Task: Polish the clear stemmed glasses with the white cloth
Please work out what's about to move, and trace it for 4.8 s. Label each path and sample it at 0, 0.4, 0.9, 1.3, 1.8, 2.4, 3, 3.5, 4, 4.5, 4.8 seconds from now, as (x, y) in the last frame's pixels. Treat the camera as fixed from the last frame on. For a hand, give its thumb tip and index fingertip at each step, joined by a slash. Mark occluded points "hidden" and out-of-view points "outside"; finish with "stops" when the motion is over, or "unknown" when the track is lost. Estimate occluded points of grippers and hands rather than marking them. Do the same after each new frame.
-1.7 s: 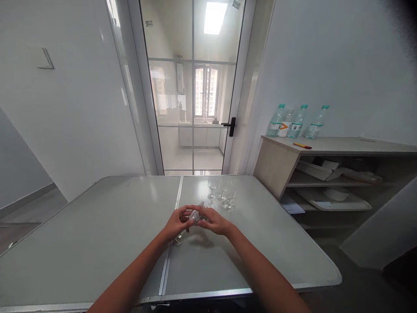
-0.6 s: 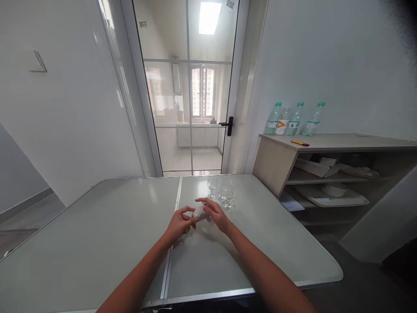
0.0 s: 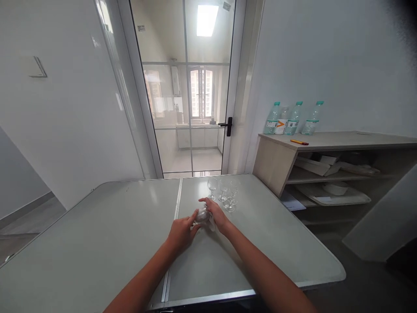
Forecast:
left hand: (199, 224)/(198, 211) (198, 220)/(198, 214) (197, 217)/(200, 216) (197, 218)/(198, 213) (193, 214)/(196, 224) (196, 216)/(198, 219) (197, 223)/(196, 210) (199, 220)/(197, 212) (199, 218)/(201, 216) (196, 214)/(197, 224) (200, 219)/(199, 214)

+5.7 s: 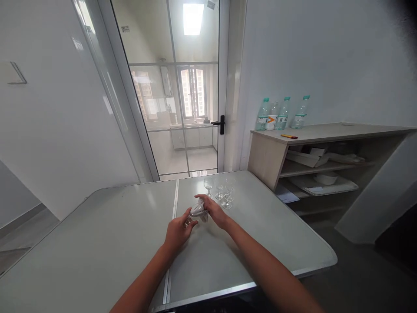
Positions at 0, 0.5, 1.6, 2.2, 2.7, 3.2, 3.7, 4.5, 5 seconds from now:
clear stemmed glass: (195, 213) (199, 216) (194, 213) (190, 207) (189, 211) (202, 219) (191, 206) (193, 212) (199, 220)
white cloth: (201, 211) (203, 208) (197, 206) (197, 210) (194, 204) (204, 217) (197, 211) (197, 202) (203, 221)
left hand: (196, 221)/(192, 209) (195, 215)/(199, 223) (196, 223)/(195, 214) (187, 210)/(180, 215) (192, 214)/(188, 219) (197, 226)/(196, 228) (189, 211)/(183, 218) (193, 220)/(189, 222) (195, 225)/(193, 228)
right hand: (206, 197)/(196, 198) (206, 198)/(200, 204) (202, 208)/(198, 197) (203, 202)/(195, 198) (199, 215)/(187, 216) (201, 209)/(196, 211) (198, 208)/(194, 197) (196, 219)/(188, 213) (197, 208)/(195, 214)

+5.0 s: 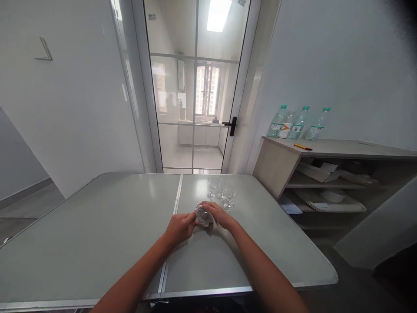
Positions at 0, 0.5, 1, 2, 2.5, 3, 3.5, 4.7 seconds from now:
clear stemmed glass: (201, 217) (202, 213) (191, 204) (189, 208) (191, 206) (191, 207) (190, 217) (148, 196)
white cloth: (205, 218) (205, 222) (194, 214) (193, 226) (194, 229) (196, 230) (199, 218) (197, 227)
left hand: (196, 221)/(194, 224) (198, 216)/(191, 218) (190, 205)/(189, 212) (192, 207)/(188, 201) (190, 207)/(190, 198) (189, 208)/(189, 196) (195, 221)/(190, 202) (158, 194)/(147, 186)
right hand: (201, 205)/(198, 210) (207, 197)/(206, 210) (198, 206)/(190, 209) (193, 219)/(193, 218) (194, 217)/(195, 219) (197, 214)/(198, 215) (196, 213)/(194, 214) (199, 219)/(205, 223)

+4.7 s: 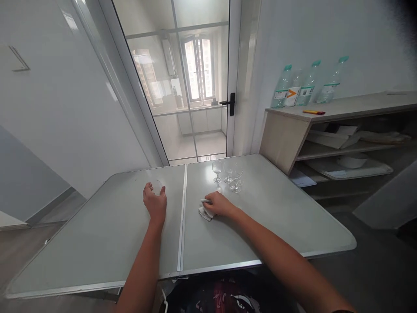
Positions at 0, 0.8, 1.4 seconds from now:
left hand: (165, 186)/(152, 181) (187, 168)/(186, 166) (237, 172)/(236, 163)

